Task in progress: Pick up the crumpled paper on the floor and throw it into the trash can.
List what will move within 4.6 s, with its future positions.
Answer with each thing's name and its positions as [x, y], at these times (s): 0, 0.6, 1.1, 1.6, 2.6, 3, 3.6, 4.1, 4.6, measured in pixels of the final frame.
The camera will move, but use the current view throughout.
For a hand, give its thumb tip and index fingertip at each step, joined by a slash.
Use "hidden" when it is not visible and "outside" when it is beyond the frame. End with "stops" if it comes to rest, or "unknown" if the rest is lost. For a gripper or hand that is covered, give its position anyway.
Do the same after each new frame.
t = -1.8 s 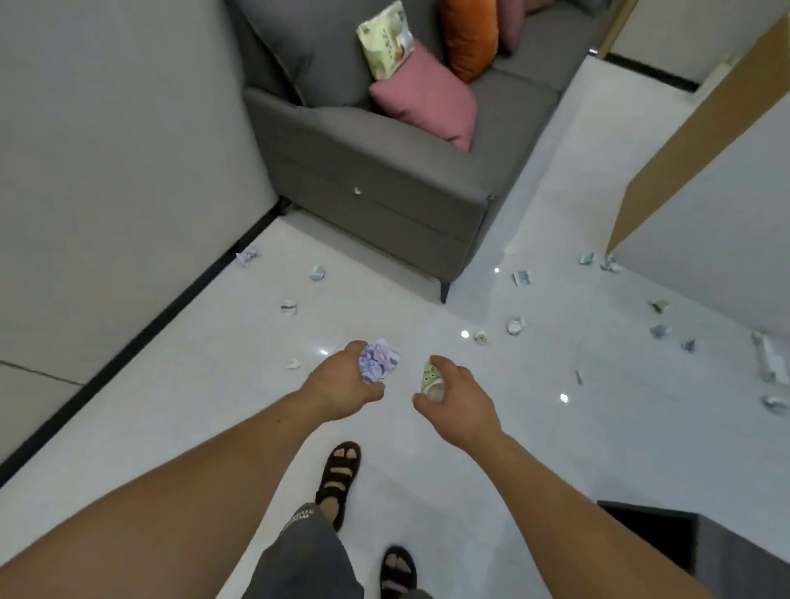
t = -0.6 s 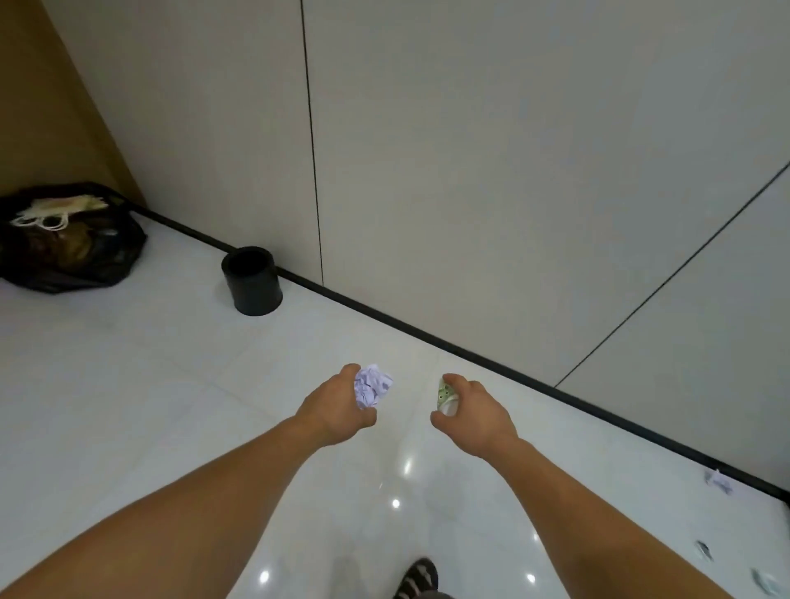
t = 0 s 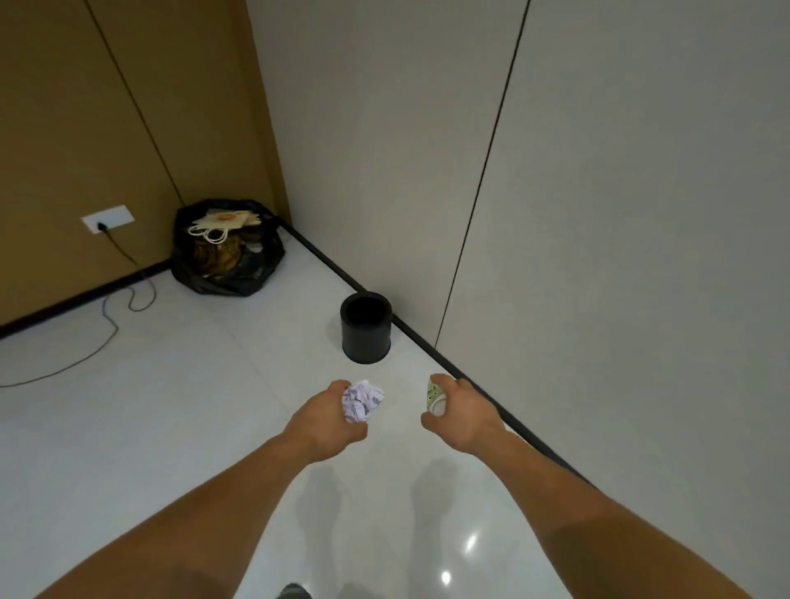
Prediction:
crumpled purple paper ball: [362, 400] [302, 258] [335, 236] [355, 279] hidden hidden hidden hidden hidden
crushed green patterned paper cup: [436, 398] [353, 270] [367, 250] [372, 294] hidden hidden hidden hidden hidden
left hand: [365, 426]/[356, 396] [301, 269]/[299, 258] [337, 241]/[333, 237] [354, 282]/[353, 279] [364, 240]/[372, 235] [414, 265]/[435, 257] [502, 388]/[547, 391] [718, 574]/[778, 591] outside
right hand: [422, 414]/[432, 376] [340, 277]/[354, 262] [356, 253]/[368, 248] [364, 295]/[376, 291] [375, 247]/[397, 251] [414, 277]/[449, 282] [505, 422]/[561, 460] outside outside

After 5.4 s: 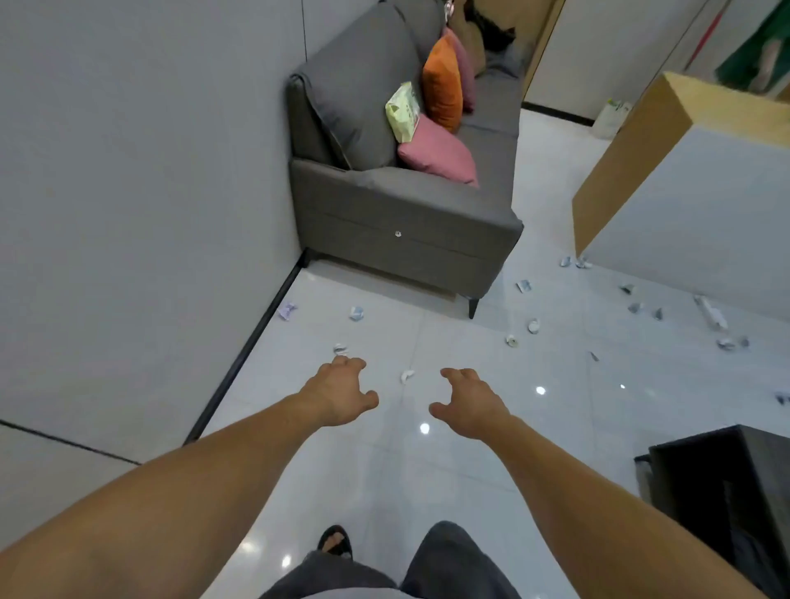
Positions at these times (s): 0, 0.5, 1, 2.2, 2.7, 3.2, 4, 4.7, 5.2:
small white paper wad: [362, 402] [362, 402] [362, 402] [334, 436] [315, 397] [256, 384] outside hidden hidden
twisted white paper scrap: [406, 375] [406, 375] [406, 375] [361, 406] [342, 376] [304, 335] outside hidden hidden
left hand: [376, 392]/[361, 359] [381, 316]/[362, 309] [374, 365]/[364, 362] [337, 417]/[333, 416] [315, 380]/[310, 374] [258, 359]/[245, 358] outside unknown
right hand: [432, 405]/[444, 370] [421, 320]/[420, 305] [405, 360]/[402, 349] [361, 410]/[354, 400] [341, 376]/[337, 374] [303, 336]/[292, 336] outside unknown

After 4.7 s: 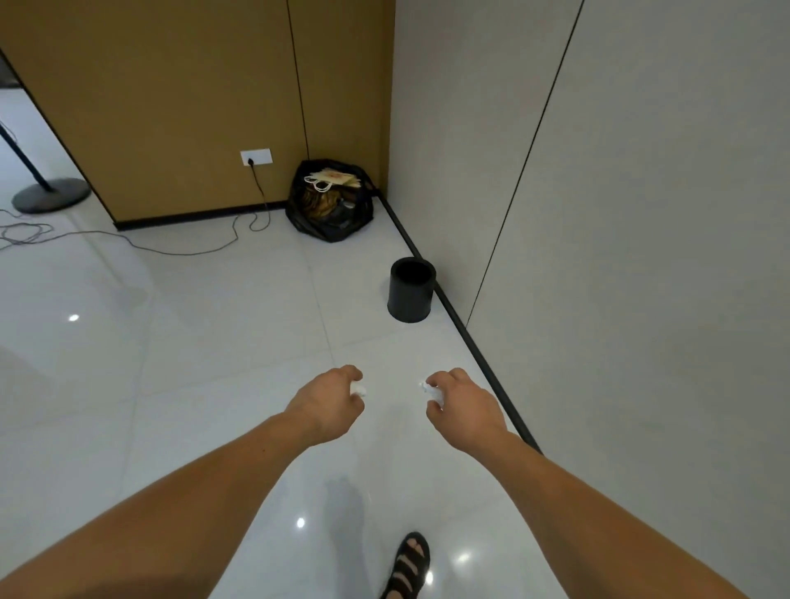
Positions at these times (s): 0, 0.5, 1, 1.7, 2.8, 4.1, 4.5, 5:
small white paper wad: [358, 388] [346, 256] [345, 184] [401, 164] hidden hidden hidden hidden
twisted white paper scrap: [432, 392] [388, 262] [388, 199] [422, 176] hidden hidden hidden hidden
left hand: [357, 391]/[357, 369] [345, 254]/[347, 246] [343, 182]/[347, 178] [400, 161]/[404, 163] [403, 237]/[408, 238] [425, 216]/[450, 226] [417, 277]/[446, 295] [510, 413]/[547, 444]
right hand: [434, 397]/[431, 381] [388, 261]/[386, 254] [383, 196]/[387, 192] [418, 172]/[423, 172] [413, 253]/[422, 259] [409, 228]/[427, 246] [396, 295]/[407, 326] [458, 443]/[475, 499]

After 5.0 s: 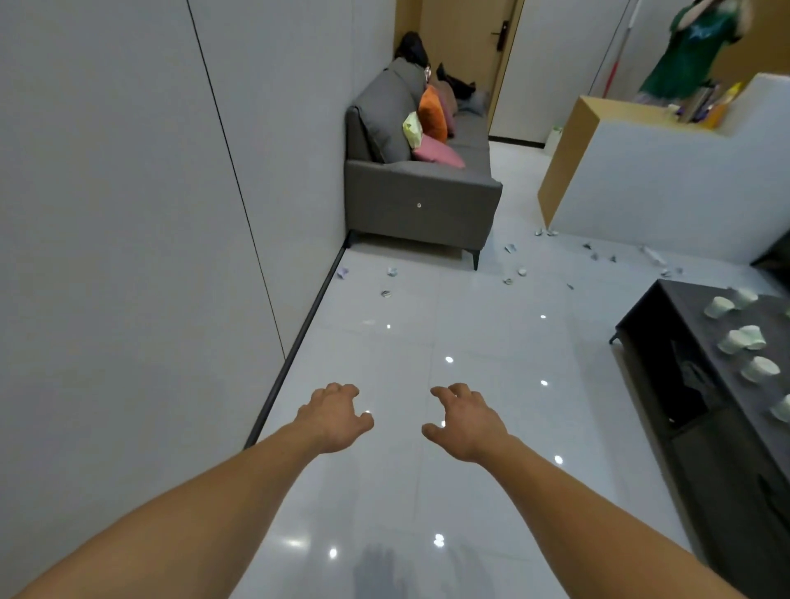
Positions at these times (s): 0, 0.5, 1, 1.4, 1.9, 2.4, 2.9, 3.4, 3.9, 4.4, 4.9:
crushed white paper cup: [385, 293] [385, 293] [385, 293] [385, 293] [385, 293] [385, 293] [385, 294] [379, 277] [379, 281] [368, 229] [382, 205]
crushed blue and white paper cup: [391, 270] [391, 270] [391, 270] [391, 270] [391, 270] [391, 270] [391, 270] [391, 270] [389, 276] [378, 223] [386, 196]
left hand: [369, 412]/[354, 385] [424, 281]/[408, 272] [426, 224]/[413, 222] [419, 201]/[407, 202] [399, 212]/[388, 218] [379, 260]/[372, 265] [386, 286]/[380, 292] [381, 275]/[380, 277] [380, 280]/[378, 282] [369, 227]/[365, 230] [383, 202]/[380, 207]
right hand: [424, 422]/[435, 386] [458, 286]/[459, 268] [451, 230]/[450, 219] [442, 206]/[438, 199] [417, 209]/[413, 207] [390, 265]/[386, 262] [387, 295]/[382, 291] [388, 277]/[381, 270] [389, 279]/[385, 276] [378, 226]/[369, 223] [390, 200]/[375, 201]

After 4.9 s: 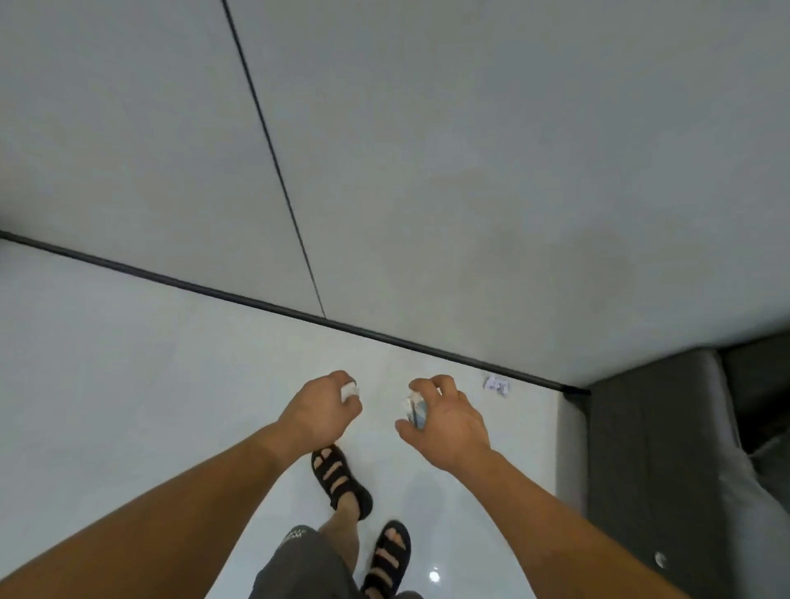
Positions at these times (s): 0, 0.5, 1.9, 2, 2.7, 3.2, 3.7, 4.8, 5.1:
crushed white paper cup: [349, 392] outside outside outside outside outside outside hidden hidden
crushed blue and white paper cup: [416, 410] [60, 448] outside outside outside outside outside hidden hidden
left hand: [356, 392]/[356, 389] outside outside outside outside outside outside outside outside
right hand: [396, 419]/[410, 383] [40, 473]/[54, 410] outside outside outside outside outside outside outside

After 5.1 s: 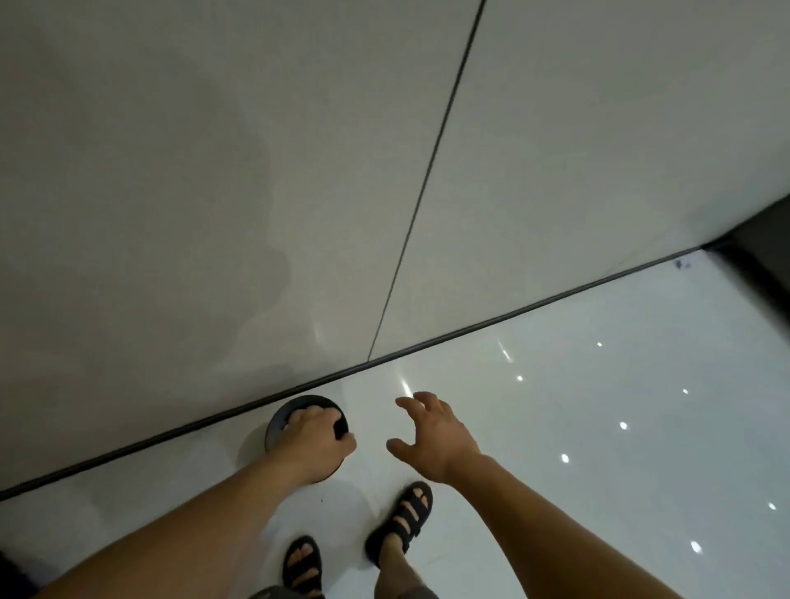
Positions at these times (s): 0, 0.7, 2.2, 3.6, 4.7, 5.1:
loosely crumpled purple paper: [681, 263] [681, 263] [681, 263] [681, 263] [681, 265] [754, 257]
left hand: [353, 432]/[337, 413] [731, 504]/[692, 452] outside outside [706, 259]/[695, 255] [765, 255]/[766, 253]
right hand: [387, 438]/[399, 393] [745, 558]/[760, 511] outside outside [684, 265]/[686, 259] [754, 259]/[754, 254]

